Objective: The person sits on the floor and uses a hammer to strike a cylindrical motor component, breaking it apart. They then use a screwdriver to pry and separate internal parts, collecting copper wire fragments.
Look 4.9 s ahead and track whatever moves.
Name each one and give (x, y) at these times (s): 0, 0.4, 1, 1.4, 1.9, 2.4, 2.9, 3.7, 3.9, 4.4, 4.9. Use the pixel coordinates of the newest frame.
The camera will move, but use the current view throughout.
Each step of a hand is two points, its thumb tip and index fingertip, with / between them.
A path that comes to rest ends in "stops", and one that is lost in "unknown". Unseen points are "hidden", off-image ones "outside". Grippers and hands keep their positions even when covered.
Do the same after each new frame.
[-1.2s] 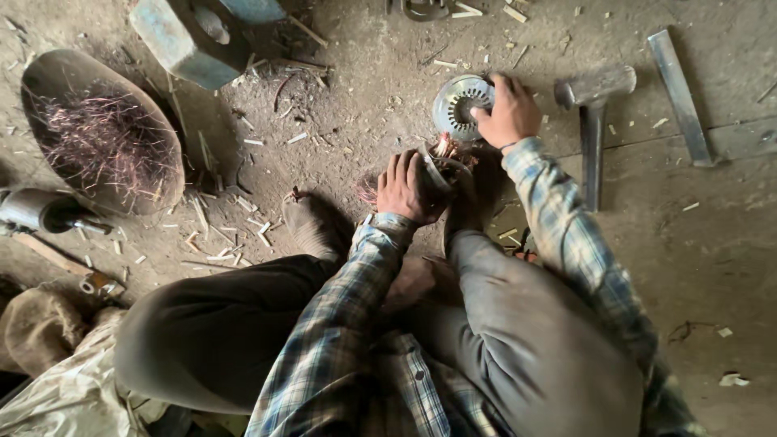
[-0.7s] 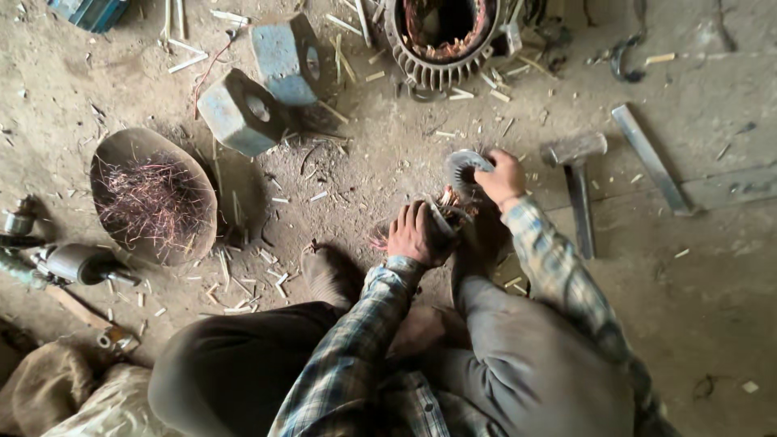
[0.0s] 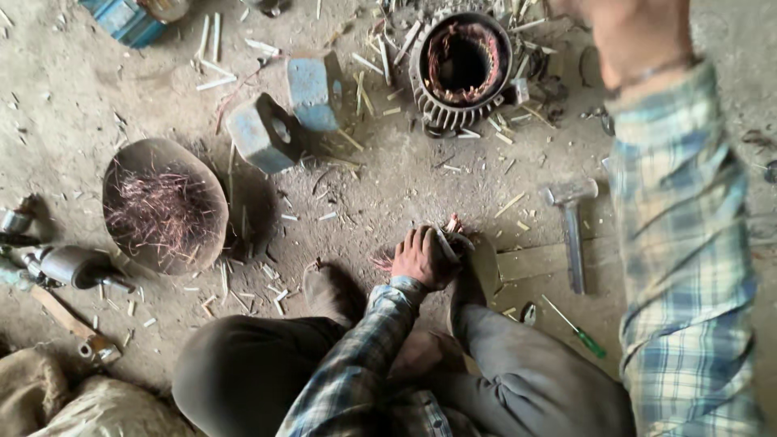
cylindrical motor stator with copper wires: (442, 249) (438, 247) (444, 251) (441, 241) (442, 227) (460, 221) (463, 216) (473, 218) (475, 216) (497, 217) (499, 226)
heavy steel hammer: (571, 218) (571, 218) (564, 212) (583, 211) (586, 225) (551, 275) (531, 215) (550, 214) (634, 281) (534, 224) (545, 240)
left hand: (458, 268)/(430, 226) (460, 267)/(431, 224) (456, 270)/(436, 222) (457, 266)/(432, 215) (450, 260)/(424, 208) (460, 245)/(441, 200) (461, 237)/(449, 199) (463, 232)/(457, 198) (462, 227)/(459, 196) (482, 226)/(486, 200) (484, 225)/(485, 200)
right hand: (535, 108)/(535, 92) (459, 184)/(457, 170) (549, 215)/(569, 192) (581, 236)/(602, 209) (583, 239)/(595, 240) (527, 277)/(526, 258) (548, 235)/(563, 218) (567, 238)/(569, 225) (595, 231)/(585, 226) (544, 245)/(557, 235) (556, 248)/(575, 236)

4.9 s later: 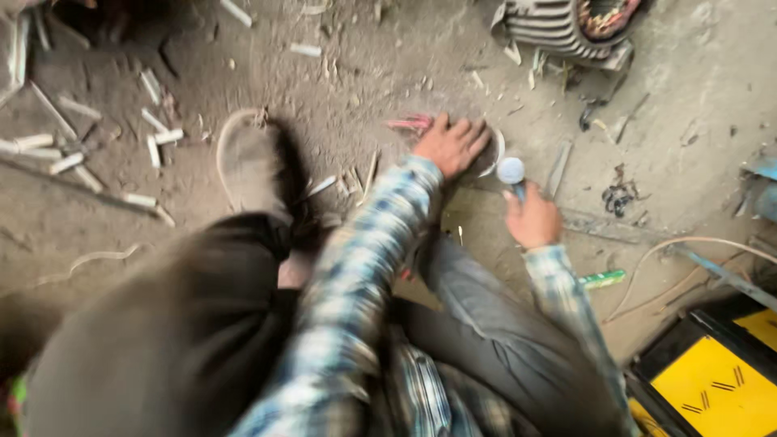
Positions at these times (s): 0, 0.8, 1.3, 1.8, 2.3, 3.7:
cylindrical motor stator with copper wires: (471, 147) (475, 146) (478, 136) (478, 127) (488, 133) (489, 150)
heavy steel hammer: (515, 182) (518, 174) (537, 189) (525, 212) (639, 278) (477, 219)
left hand: (455, 138)/(472, 114) (463, 143)/(483, 122) (467, 139)/(482, 100) (465, 134)/(481, 95) (467, 143)/(486, 102) (470, 177)/(487, 112)
right hand: (505, 189)/(519, 185) (504, 182)/(517, 183) (525, 200)/(525, 194) (500, 189)/(509, 187) (617, 254)/(591, 240) (466, 216)/(466, 220)

